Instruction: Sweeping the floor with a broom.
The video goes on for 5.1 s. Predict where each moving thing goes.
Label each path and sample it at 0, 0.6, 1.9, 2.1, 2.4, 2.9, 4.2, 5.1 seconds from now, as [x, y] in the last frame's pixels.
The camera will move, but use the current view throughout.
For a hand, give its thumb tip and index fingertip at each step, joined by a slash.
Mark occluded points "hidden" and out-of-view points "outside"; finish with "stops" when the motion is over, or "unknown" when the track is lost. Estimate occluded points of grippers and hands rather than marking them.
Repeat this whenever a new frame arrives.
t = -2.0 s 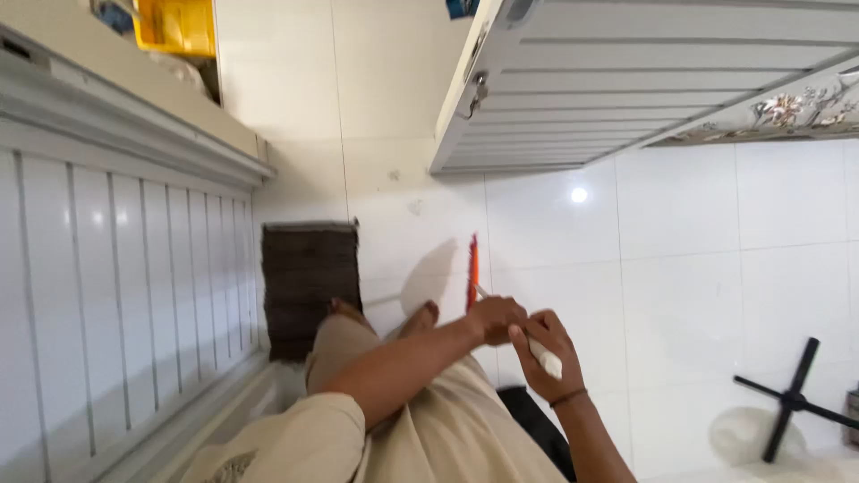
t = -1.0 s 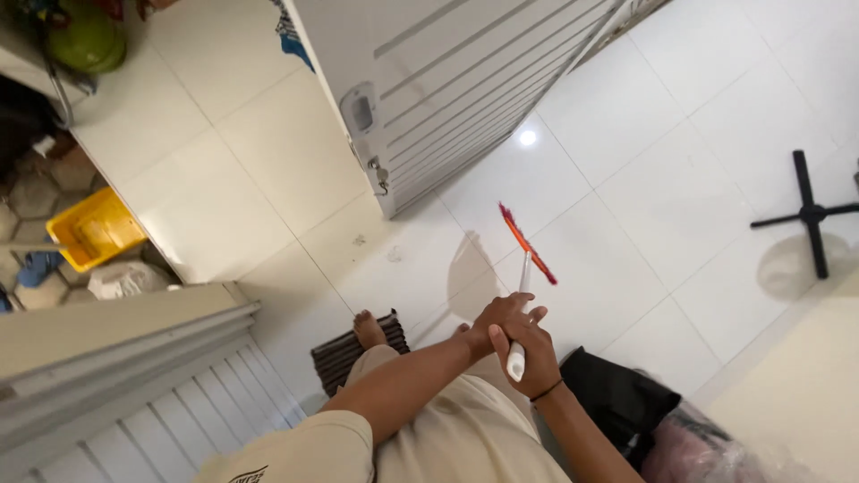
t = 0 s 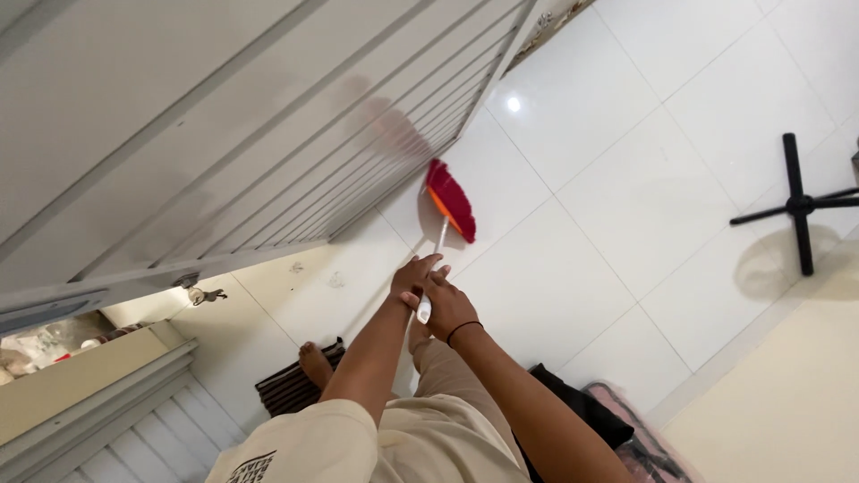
red broom with white handle: [442, 235] [354, 314] [152, 355] [132, 355] [160, 359] [205, 324] [153, 305] outside
left hand: [449, 269]/[440, 256] [375, 338]/[367, 334] [194, 380]/[199, 360] [186, 389]/[186, 364] [199, 414]/[204, 391] [233, 365]/[233, 339] [199, 350]/[203, 326] [51, 285]/[52, 280]
right hand: [402, 296]/[420, 291] [325, 379]/[339, 375] [128, 424]/[132, 411] [124, 438]/[123, 418] [151, 465]/[151, 441] [182, 424]/[182, 404] [124, 388]/[127, 371] outside

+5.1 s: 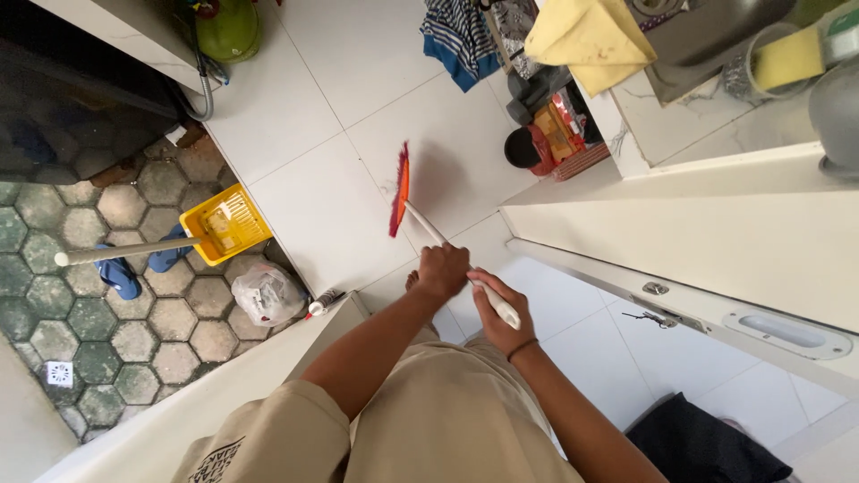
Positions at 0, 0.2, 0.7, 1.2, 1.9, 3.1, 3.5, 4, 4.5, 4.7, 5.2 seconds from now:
red broom with white handle: [424, 224] [424, 227] [415, 228] [461, 227] [487, 214] [434, 216] [354, 206] [405, 202] [447, 207] [405, 196] [269, 181]
left hand: [461, 271]/[454, 265] [472, 284]/[467, 281] [469, 287]/[468, 282] [503, 291]/[483, 279] [513, 284]/[494, 241] [435, 261]/[436, 257] [376, 252]/[375, 239] [439, 249]/[436, 240] [464, 251]/[461, 228] [433, 227]/[430, 216] [313, 206]/[310, 197]
right hand: [476, 288]/[471, 273] [489, 304]/[482, 289] [489, 316]/[481, 305] [488, 334]/[480, 314] [485, 312]/[477, 293] [434, 283]/[431, 273] [382, 258]/[377, 255] [434, 266]/[431, 260] [441, 244]/[444, 242] [407, 230]/[410, 229] [270, 206]/[273, 207]

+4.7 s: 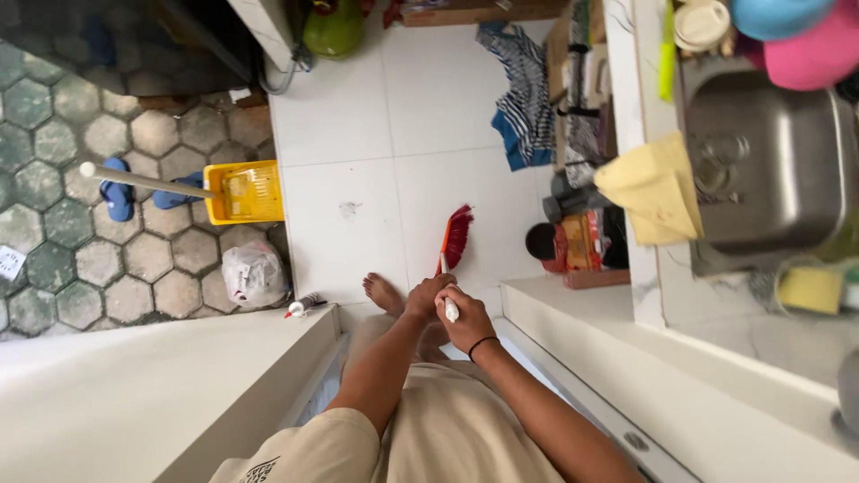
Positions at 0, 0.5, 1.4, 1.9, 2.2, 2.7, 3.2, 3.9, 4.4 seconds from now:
red broom with white handle: [443, 263] [328, 198] [409, 118] [407, 120] [360, 118] [226, 127] [169, 134] [219, 80] [254, 106]
left hand: [453, 298]/[452, 285] [353, 233]/[353, 223] [437, 148]/[431, 150] [434, 159]/[432, 152] [383, 153]/[384, 151] [271, 166]/[269, 162] [228, 170]/[228, 169] [282, 121]/[281, 119] [279, 129]/[281, 135]
right hand: [437, 301]/[439, 299] [325, 227]/[326, 228] [389, 140]/[409, 146] [386, 130]/[401, 137] [330, 130]/[346, 136] [195, 147]/[214, 152] [147, 152]/[163, 155] [187, 86]/[206, 96] [227, 137]/[234, 141]

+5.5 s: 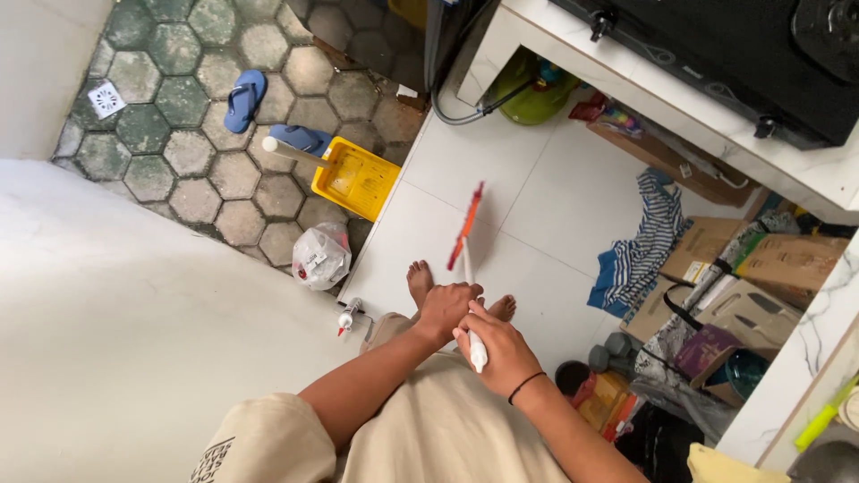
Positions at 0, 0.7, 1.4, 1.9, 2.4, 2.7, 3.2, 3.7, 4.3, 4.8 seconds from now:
red broom with white handle: [467, 262] [412, 233] [528, 229] [499, 182] [467, 204] [411, 247] [474, 259] [581, 355] [536, 320] [446, 262]
left hand: [481, 304]/[471, 304] [428, 279]/[425, 266] [530, 275]/[512, 265] [500, 219]/[488, 212] [468, 245]/[460, 235] [425, 279]/[416, 275] [489, 327]/[484, 321] [566, 419]/[562, 403] [514, 362]/[512, 353] [435, 308]/[437, 308]
right hand: [454, 336]/[464, 338] [417, 302]/[421, 305] [499, 313]/[487, 297] [468, 247]/[490, 224] [455, 282]/[457, 259] [424, 305]/[423, 281] [498, 371]/[501, 336] [552, 419]/[560, 407] [528, 389]/[534, 372] [458, 351]/[456, 330]

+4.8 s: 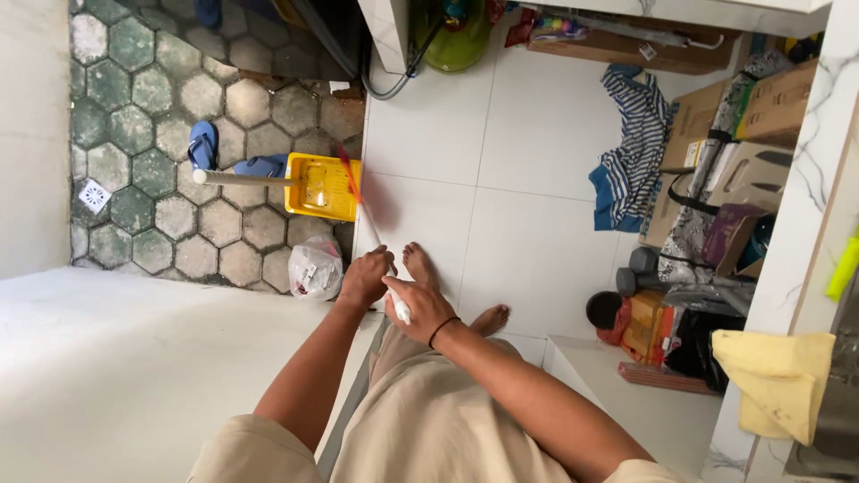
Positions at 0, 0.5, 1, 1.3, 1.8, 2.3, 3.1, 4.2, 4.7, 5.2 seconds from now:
red broom with white handle: [369, 221] [467, 222] [628, 199] [620, 189] [527, 174] [340, 209] [438, 172] [301, 205] [299, 212] [307, 194]
left hand: [390, 273]/[392, 273] [492, 285]/[486, 274] [597, 272]/[616, 240] [601, 251]/[616, 226] [523, 235]/[529, 209] [383, 248]/[381, 242] [461, 212]/[457, 204] [379, 235]/[374, 231] [385, 234]/[384, 235] [392, 220]/[391, 219]
right hand: [388, 299]/[385, 281] [501, 321]/[496, 294] [610, 274]/[615, 253] [623, 245]/[623, 230] [531, 233]/[531, 216] [371, 257]/[369, 240] [440, 231]/[445, 210] [374, 250]/[367, 235] [391, 227]/[382, 223] [399, 229]/[392, 221]

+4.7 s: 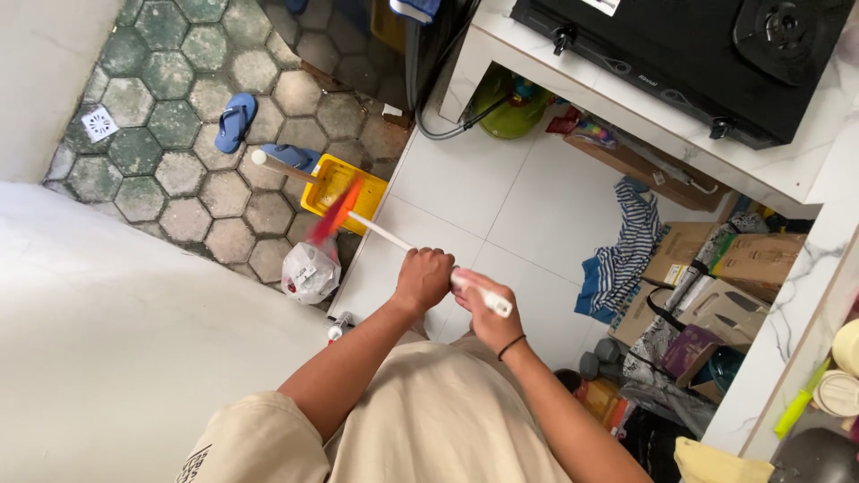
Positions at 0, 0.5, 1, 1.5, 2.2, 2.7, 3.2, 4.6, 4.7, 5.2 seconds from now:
red broom with white handle: [381, 232] [397, 219] [384, 226] [454, 250] [667, 209] [614, 216] [498, 224] [492, 228] [459, 222] [440, 212]
left hand: [444, 274]/[442, 274] [458, 264]/[458, 263] [459, 269]/[457, 266] [489, 288]/[484, 283] [644, 270]/[659, 244] [604, 275]/[602, 258] [515, 255]/[511, 252] [487, 261]/[481, 256] [462, 260]/[456, 253] [458, 246]/[454, 245]
right hand: [474, 276]/[460, 268] [481, 280]/[470, 270] [495, 279]/[477, 269] [514, 303]/[504, 288] [655, 280]/[654, 264] [622, 281]/[615, 268] [553, 258]/[543, 251] [479, 263]/[489, 263] [454, 260]/[461, 261] [473, 246]/[474, 244]

